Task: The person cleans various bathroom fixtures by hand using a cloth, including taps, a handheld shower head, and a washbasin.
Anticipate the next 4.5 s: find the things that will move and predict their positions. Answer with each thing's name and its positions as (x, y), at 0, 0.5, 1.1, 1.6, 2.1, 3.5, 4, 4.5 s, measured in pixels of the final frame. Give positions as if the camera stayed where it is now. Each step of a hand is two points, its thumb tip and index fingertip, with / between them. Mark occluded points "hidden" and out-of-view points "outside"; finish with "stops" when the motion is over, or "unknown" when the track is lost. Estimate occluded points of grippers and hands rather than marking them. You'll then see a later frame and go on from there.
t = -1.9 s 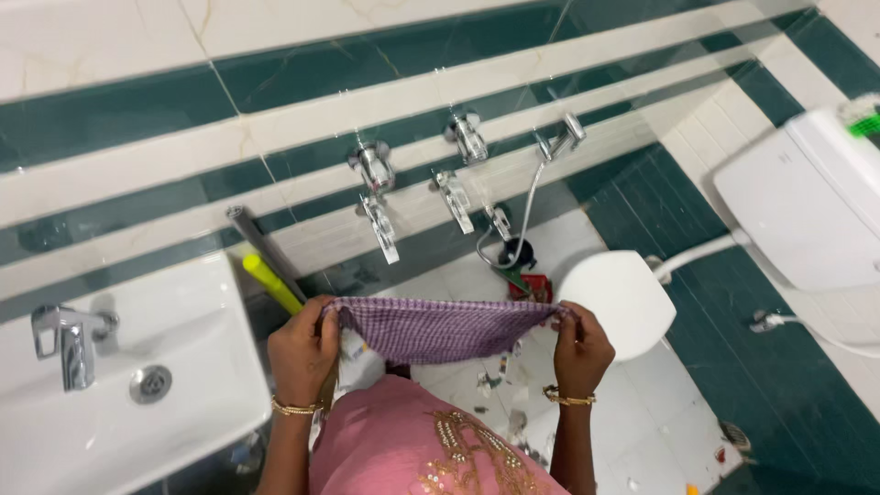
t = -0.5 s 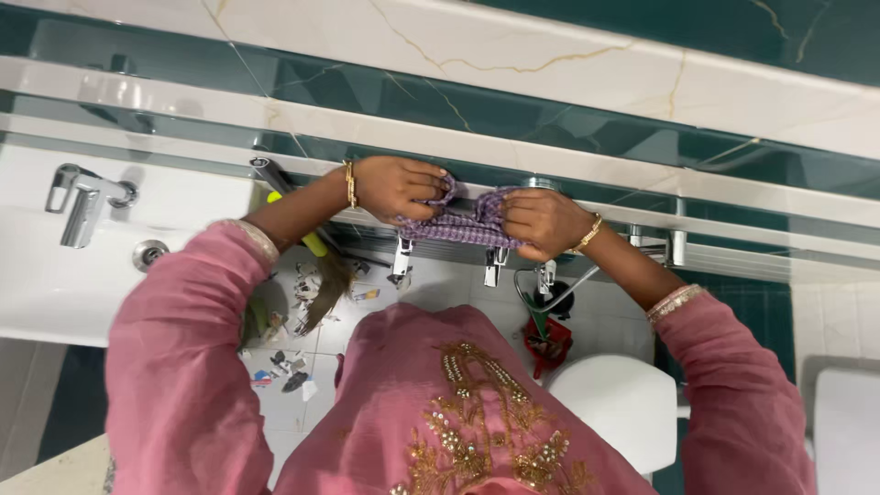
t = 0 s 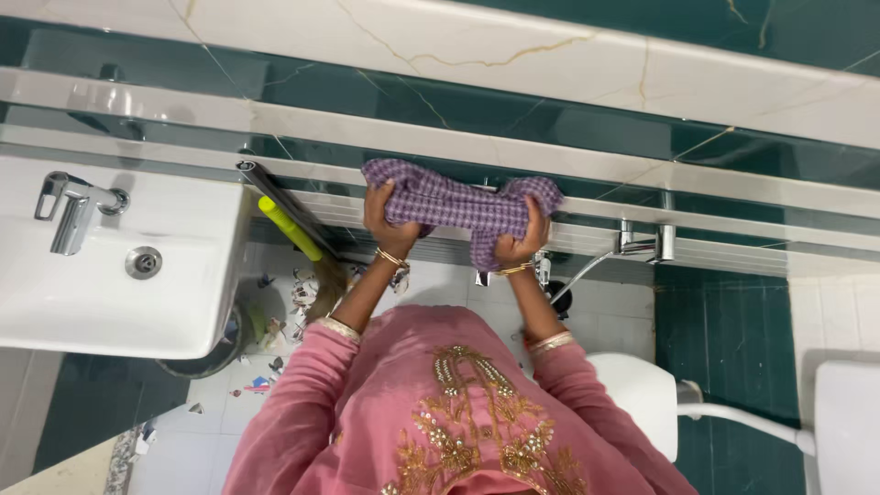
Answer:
purple checked cloth: (461, 206) (464, 241) (440, 262) (443, 252) (446, 265) (445, 268) (434, 273) (434, 275)
left hand: (412, 206)/(392, 181) (409, 260)/(407, 239) (423, 281)/(383, 253) (421, 228)/(409, 224) (420, 240)/(422, 229) (425, 247)/(386, 227) (415, 248)/(403, 244) (405, 253)/(409, 253)
right hand: (508, 226)/(528, 194) (514, 259)/(508, 243) (477, 282)/(495, 254) (467, 245)/(481, 224) (473, 278)/(466, 259) (481, 271)/(491, 272) (475, 273)/(486, 265) (468, 281)/(486, 278)

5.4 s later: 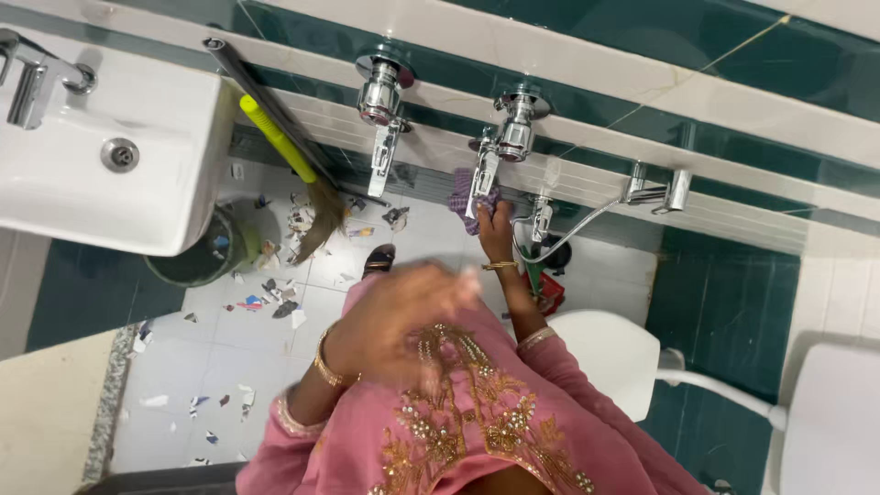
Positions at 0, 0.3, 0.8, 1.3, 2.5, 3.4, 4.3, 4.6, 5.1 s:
purple checked cloth: (467, 199) (443, 226) (424, 265) (274, 201) outside outside outside outside outside
left hand: (434, 383)/(470, 278) outside/(497, 488) (318, 484)/(319, 462) outside (58, 103)/(1, 84) (68, 101)/(71, 121) (52, 93)/(50, 116) (58, 102)/(60, 117) (37, 87)/(41, 113)
right hand: (479, 204)/(487, 204) (482, 191)/(480, 190) (434, 226)/(417, 242) (283, 146)/(268, 154) outside outside outside outside outside/(4, 41)

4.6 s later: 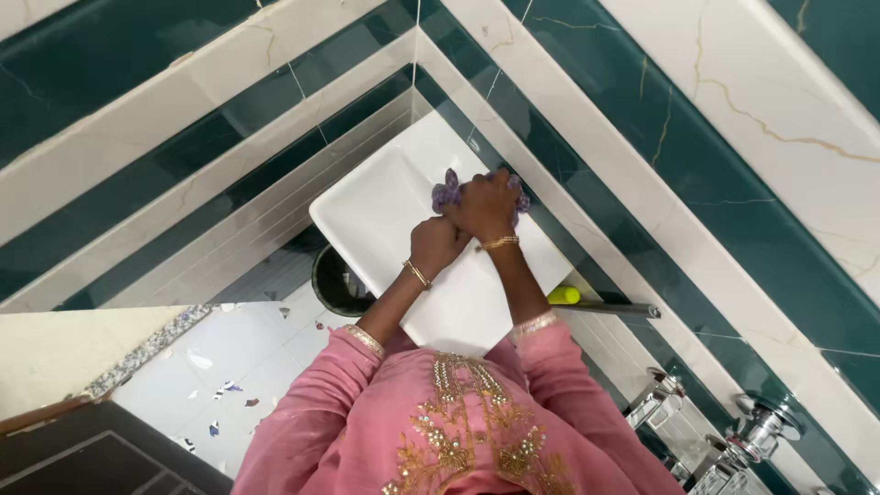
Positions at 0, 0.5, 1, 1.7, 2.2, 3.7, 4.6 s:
purple checked cloth: (457, 193) (465, 187) (491, 210) (472, 170) (496, 232) (476, 197) (471, 209)
left hand: (471, 232)/(456, 235) (481, 228)/(455, 232) (478, 229)/(453, 234) (478, 229)/(454, 232) (476, 232)/(451, 231) (457, 233)/(448, 225) (450, 224)/(449, 224)
right hand: (444, 212)/(466, 200) (463, 181)/(482, 186) (491, 228)/(504, 203) (470, 182)/(492, 182) (495, 261)/(510, 248) (474, 172)/(489, 181) (471, 183)/(482, 194)

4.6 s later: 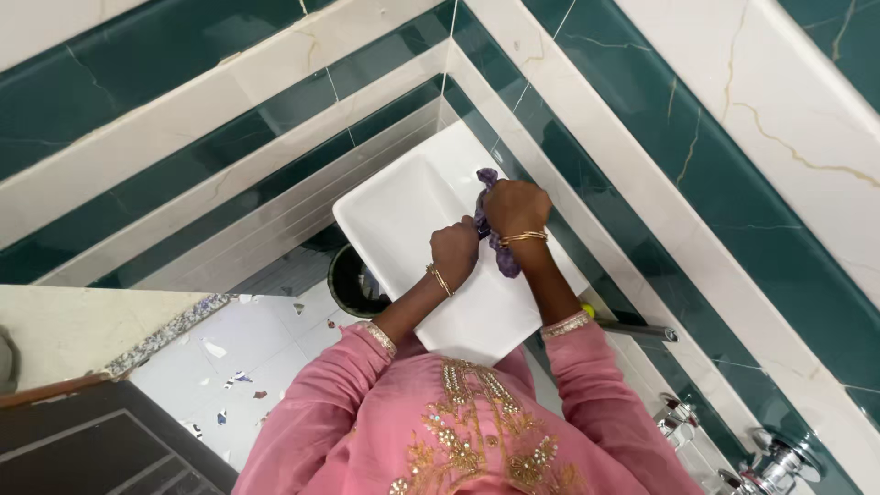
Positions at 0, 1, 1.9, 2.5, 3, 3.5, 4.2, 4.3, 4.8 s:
purple checked cloth: (490, 220) (511, 240) (491, 215) (474, 206) (488, 220) (486, 200) (473, 199) (472, 196) (486, 204)
right hand: (491, 194)/(501, 205) (528, 225)/(520, 232) (498, 189)/(512, 178) (474, 233)/(477, 216) (491, 186)/(496, 188) (486, 228)/(487, 212) (484, 182)/(492, 180) (485, 183)/(494, 175) (478, 243)/(483, 222)

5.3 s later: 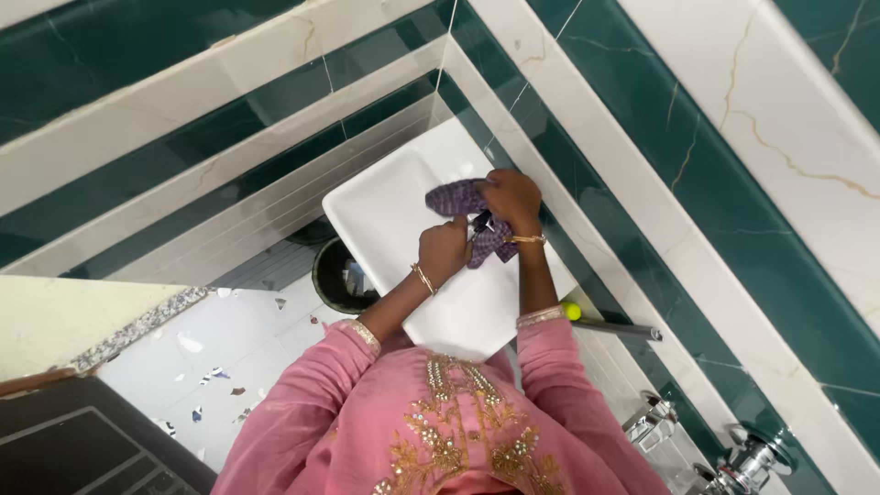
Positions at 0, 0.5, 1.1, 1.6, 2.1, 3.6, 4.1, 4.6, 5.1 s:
purple checked cloth: (476, 212) (478, 213) (479, 197) (481, 195) (491, 196) (489, 319) (662, 474) outside outside
left hand: (470, 241)/(460, 230) (477, 205)/(481, 205) (490, 200)/(486, 207) (495, 211)/(488, 206) (496, 222)/(490, 210) (466, 208)/(456, 198) (655, 477)/(674, 442) outside outside
right hand: (479, 184)/(487, 192) (486, 190)/(498, 184) (488, 188)/(498, 187) (498, 190)/(500, 188) (507, 207)/(509, 189) (534, 309)/(518, 308) (679, 483)/outside outside outside

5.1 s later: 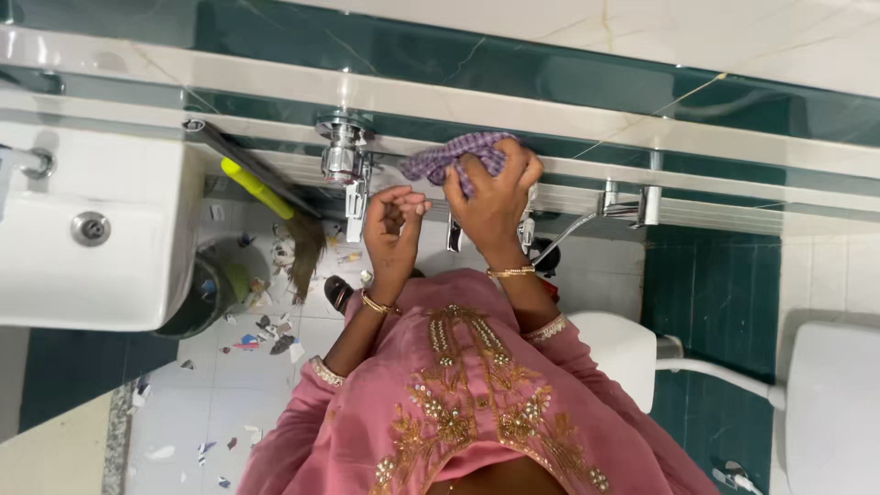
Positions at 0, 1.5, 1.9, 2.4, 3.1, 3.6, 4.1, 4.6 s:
purple checked cloth: (458, 158) (348, 148) (358, 145) (329, 168) (391, 212) (439, 243) (478, 229) (441, 194)
left hand: (418, 209)/(407, 192) (375, 169)/(284, 135) (369, 158)/(326, 140) (318, 155)/(365, 150) (398, 226)/(411, 233) (447, 260)/(415, 242) (453, 248)/(447, 226) (470, 244)/(459, 225)
right hand: (452, 172)/(465, 158) (435, 231)/(424, 225) (432, 226)/(424, 226) (458, 234)/(450, 231) (460, 206)/(480, 158) (460, 201)/(486, 173) (490, 224)/(501, 201) (436, 204)/(457, 183)

